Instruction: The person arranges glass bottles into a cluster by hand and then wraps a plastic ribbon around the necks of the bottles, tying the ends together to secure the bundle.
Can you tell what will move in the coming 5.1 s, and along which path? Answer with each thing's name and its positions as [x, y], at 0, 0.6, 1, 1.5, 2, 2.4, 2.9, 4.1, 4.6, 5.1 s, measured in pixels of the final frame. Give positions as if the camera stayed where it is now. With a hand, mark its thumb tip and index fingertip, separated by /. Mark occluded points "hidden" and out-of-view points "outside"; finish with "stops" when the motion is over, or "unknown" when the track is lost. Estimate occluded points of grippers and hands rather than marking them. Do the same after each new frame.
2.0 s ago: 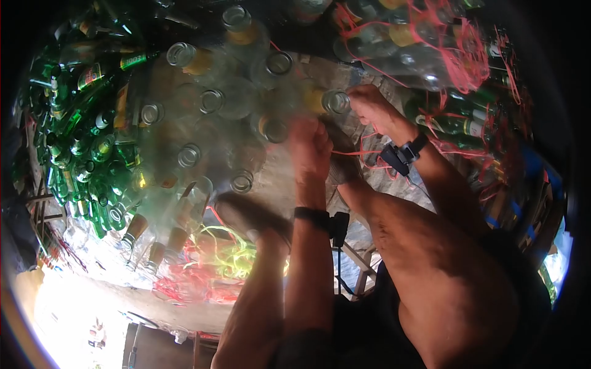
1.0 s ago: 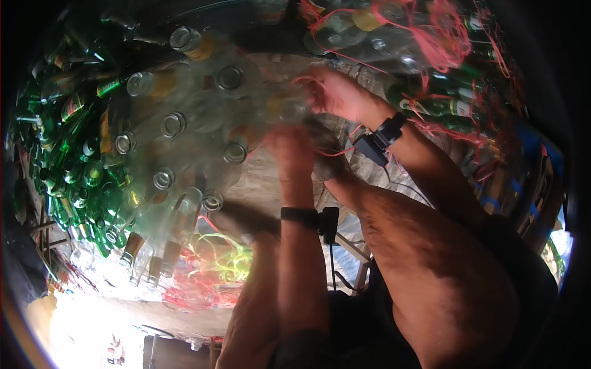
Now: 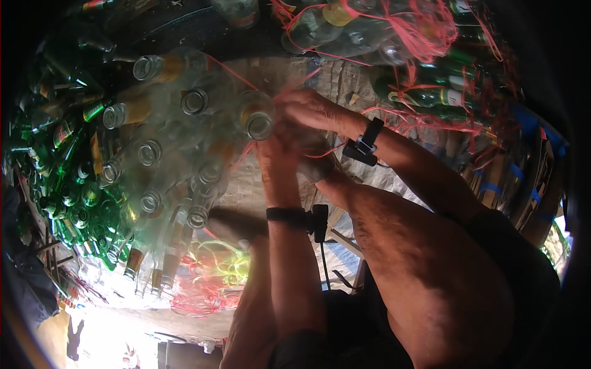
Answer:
red plastic ribbon: [275, 101] [277, 115] [266, 100] [276, 106] [284, 103] [281, 98] [264, 101] [278, 132] [299, 152] [304, 158]
left hand: [271, 107]/[271, 117] [277, 108]/[279, 115] [266, 114]/[258, 130] [266, 113]/[257, 136] [266, 116]/[258, 140] [265, 117]/[258, 139] [263, 127]/[257, 136] [280, 132]/[272, 116] [264, 128]/[261, 137] [259, 126]/[258, 140]
right hand: [281, 108]/[272, 101] [292, 108]/[301, 105] [278, 92]/[290, 88] [286, 105]/[283, 99] [290, 93]/[297, 97] [282, 84]/[283, 93] [281, 78]/[286, 86] [277, 114]/[280, 114] [281, 102]/[270, 100] [276, 111]/[276, 112]

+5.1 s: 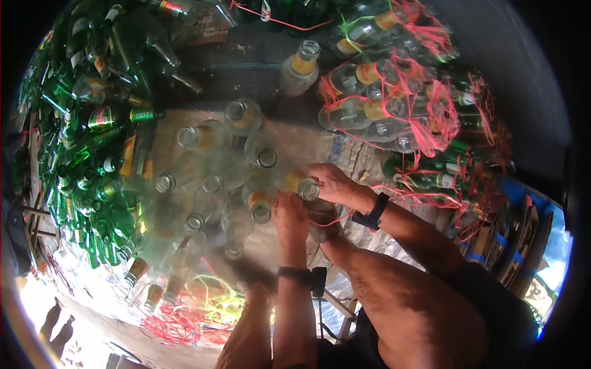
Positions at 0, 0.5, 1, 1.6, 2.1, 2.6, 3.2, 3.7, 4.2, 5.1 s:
red plastic ribbon: [319, 220] [302, 192] [302, 193] [295, 190] [288, 191] stops
left hand: [287, 185]/[285, 197] [290, 189]/[295, 195] [291, 188]/[297, 193] [294, 190]/[298, 192] [296, 190]/[296, 188] [298, 192]/[294, 186] [298, 186]/[295, 182] [296, 184]/[300, 184] [298, 181]/[297, 184] [305, 183]/[304, 182]
right hand: [303, 176]/[302, 176] [305, 186]/[303, 177] [300, 182]/[301, 188] [300, 183]/[299, 189] [298, 184]/[297, 188] [299, 185]/[301, 189] [302, 183]/[303, 188] [304, 184]/[304, 186] [307, 182]/[306, 181] [304, 176]/[300, 182]

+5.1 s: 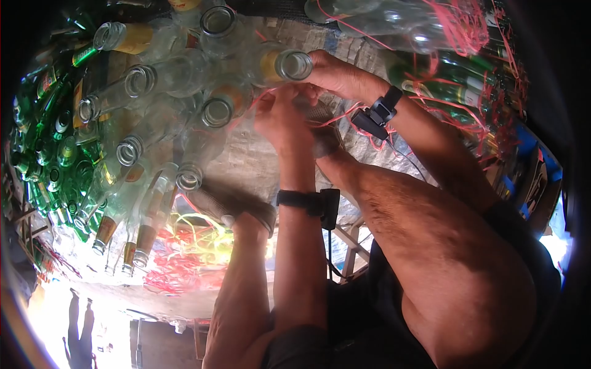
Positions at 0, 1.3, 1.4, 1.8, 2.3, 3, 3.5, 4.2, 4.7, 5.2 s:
left hand: [291, 81]/[291, 80] [270, 92]/[274, 91] [271, 93]/[274, 93] [272, 94]/[274, 91] [277, 86]/[286, 87] [279, 84]/[291, 88] [278, 83]/[282, 84] [278, 88]/[280, 85] [281, 88]/[285, 87] [279, 87]/[286, 87]

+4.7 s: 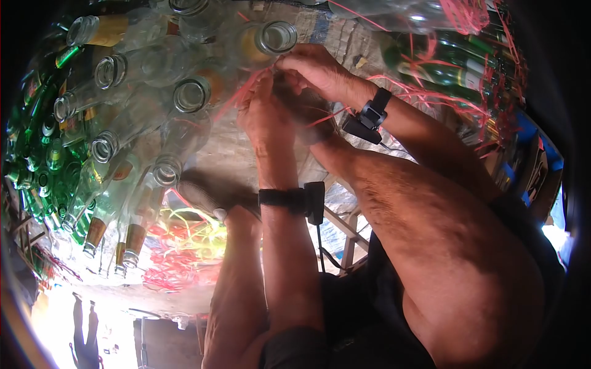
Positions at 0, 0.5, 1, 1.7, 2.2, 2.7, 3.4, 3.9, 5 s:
red plastic ribbon: [261, 72] [257, 73] [259, 72] [263, 71] [261, 72] [263, 75] [290, 74] [348, 132] [348, 132]
left hand: [269, 71]/[274, 70] [268, 71]/[275, 71] [268, 71]/[274, 72] [268, 73]/[265, 69] [268, 73]/[265, 69] [267, 75]/[274, 70] [317, 84]/[311, 96] [263, 122]/[226, 127] [257, 100]/[234, 97]
right hand: [278, 61]/[281, 67] [278, 60]/[275, 63] [277, 63]/[275, 66] [280, 46]/[276, 53] [279, 39]/[272, 46] [290, 44]/[281, 50] outside [83, 42]/[67, 26] [95, 40]/[90, 21]

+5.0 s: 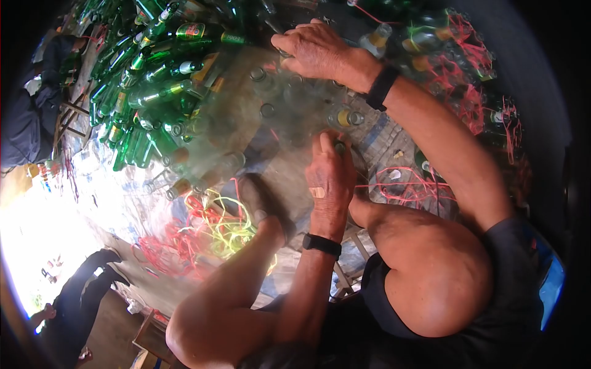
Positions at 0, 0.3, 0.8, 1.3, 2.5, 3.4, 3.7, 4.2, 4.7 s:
clear glass bottle with gold neck label: [377, 41] [377, 41] [377, 41] [377, 41] [377, 41] [374, 46] [373, 48] [386, 45] [414, 113]
left hand: [345, 138]/[336, 132] [344, 141]/[335, 133] [344, 141]/[331, 135] [343, 143]/[330, 139] [336, 159]/[336, 142] [335, 152]/[333, 133] [347, 143]/[325, 132] [342, 146]/[325, 134] [339, 148]/[322, 138]
right hand: [284, 58]/[289, 46] [288, 57]/[289, 43] [299, 92]/[286, 72] [298, 88]/[297, 75] [302, 89]/[281, 68] [358, 43]/[355, 20] [372, 33]/[381, 17] [401, 17]/[418, 17] [502, 59]/[501, 47]

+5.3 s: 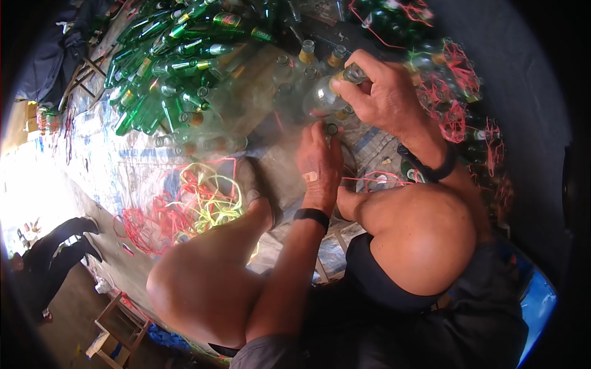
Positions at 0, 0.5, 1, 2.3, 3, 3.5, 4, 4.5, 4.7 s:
red plastic ribbon: [360, 180] [360, 180] [360, 180] [360, 180] [346, 159] [364, 135] [361, 123] [345, 107] [340, 103]
clear glass bottle with gold neck label: [328, 94] [323, 96] [316, 100] [313, 105] stops
left hand: [342, 129]/[326, 120] [334, 136]/[324, 121] [337, 135]/[328, 124] [334, 134]/[324, 120] [333, 133]/[325, 121] [354, 151]/[345, 131] [364, 121]/[336, 97] [352, 114]/[337, 100] [355, 114]/[341, 99]
right hand: [337, 80]/[357, 72] [328, 87]/[342, 75] [318, 96]/[328, 82] [351, 114]/[355, 115] [356, 166]/[357, 167] [373, 137]/[379, 142] [369, 119]/[377, 123] [356, 104]/[361, 104] [349, 99]/[355, 99]

